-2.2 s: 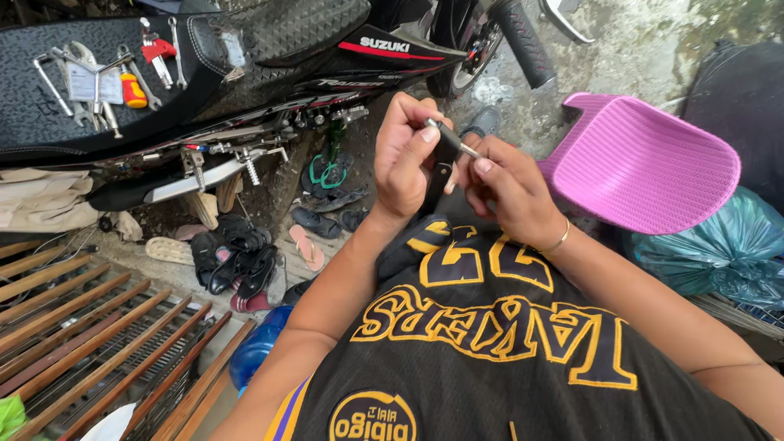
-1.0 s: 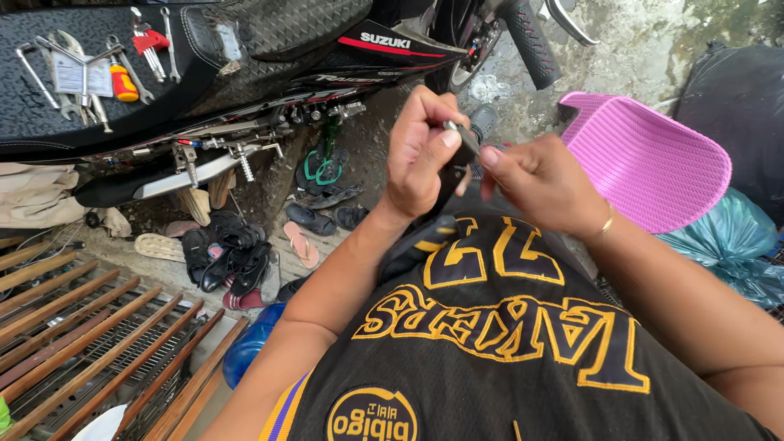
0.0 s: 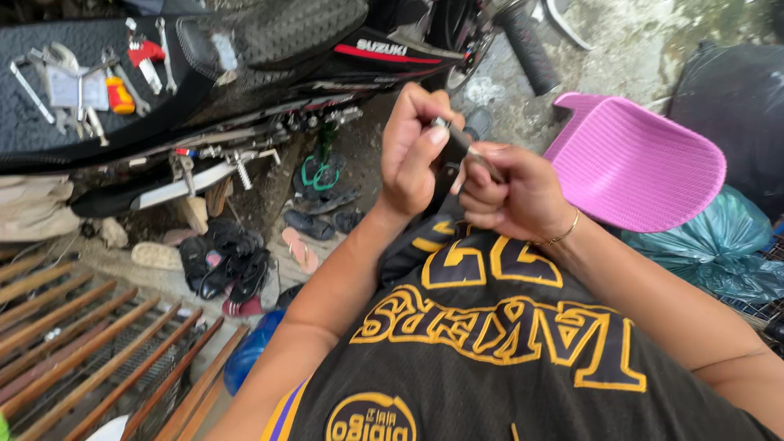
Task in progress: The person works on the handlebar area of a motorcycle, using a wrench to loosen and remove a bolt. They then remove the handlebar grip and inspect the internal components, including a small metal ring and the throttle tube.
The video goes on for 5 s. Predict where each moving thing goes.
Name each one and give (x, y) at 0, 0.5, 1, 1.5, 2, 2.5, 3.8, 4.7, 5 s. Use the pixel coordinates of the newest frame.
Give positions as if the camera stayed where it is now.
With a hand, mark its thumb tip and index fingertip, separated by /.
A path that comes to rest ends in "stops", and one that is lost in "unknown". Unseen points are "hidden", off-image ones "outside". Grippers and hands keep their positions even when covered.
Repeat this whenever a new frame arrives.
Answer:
black motorcycle side mirror with stem: (436, 200) (431, 200) (427, 198) (433, 203) (431, 201) (430, 199) (437, 206) (433, 216) (430, 220)
silver hex key: (485, 164) (473, 148) (477, 150) (484, 175) (470, 149) (472, 143) (494, 179) hidden hidden
left hand: (437, 123)/(438, 116) (432, 123)/(431, 115) (428, 119)/(430, 113) (436, 131)/(438, 122) (432, 125)/(437, 116) (434, 125)/(434, 111) (459, 136)/(460, 124) (445, 155)/(456, 148) (459, 155)/(469, 145)
right hand: (499, 143)/(491, 168) (481, 157)/(476, 157) (463, 164)/(476, 161) (480, 129)/(467, 187) (480, 144)/(490, 183) (477, 152)/(475, 150) (507, 121)/(492, 191) (492, 152)/(497, 182) (489, 161)/(492, 187)

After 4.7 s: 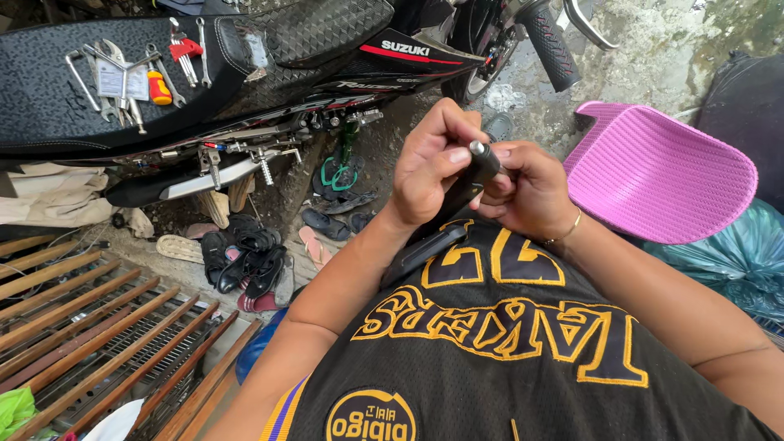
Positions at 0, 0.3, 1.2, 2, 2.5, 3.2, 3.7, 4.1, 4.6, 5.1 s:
black motorcycle side mirror with stem: (445, 211) (441, 215) (457, 180) (470, 178) (479, 176) (487, 172) (490, 190) (549, 113) (569, 87) (615, 45)
small metal washer ring: hidden hidden (445, 98) (479, 67) (493, 64) (512, 60) hidden hidden hidden hidden
left hand: (459, 149)/(470, 144) (472, 150)/(482, 141) (446, 107)/(457, 52) (472, 64)/(493, 51) (512, 54)/(520, 32) (518, 61)/(544, 52) (552, 113)/(526, 14) (534, 124)/(534, 30) (588, 32)/outside outside
right hand: (505, 150)/(509, 180) (502, 159)/(504, 185) (522, 101)/(514, 138) (519, 80)/(534, 117) (527, 75)/(540, 113) (535, 77)/(547, 117) (543, 70)/(552, 109) (549, 61)/(557, 101) outside/(593, 28) outside

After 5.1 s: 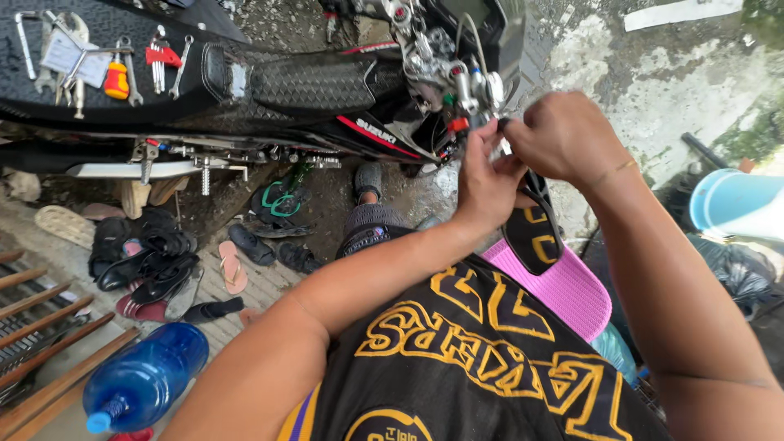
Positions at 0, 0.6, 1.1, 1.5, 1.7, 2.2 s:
black motorcycle side mirror with stem: (533, 211) (542, 191) (546, 194) (557, 205) (563, 209) (565, 208)
left hand: (527, 158)/(500, 127) (521, 153)/(503, 133) (524, 154)/(510, 140) (528, 154)/(518, 155) (526, 155)/(513, 158) (535, 149)/(534, 125)
right hand: (515, 122)/(535, 137) (522, 139)/(531, 139) (520, 135)/(539, 134) (532, 139)/(539, 140) (538, 144)/(548, 146) (518, 118)/(548, 120)

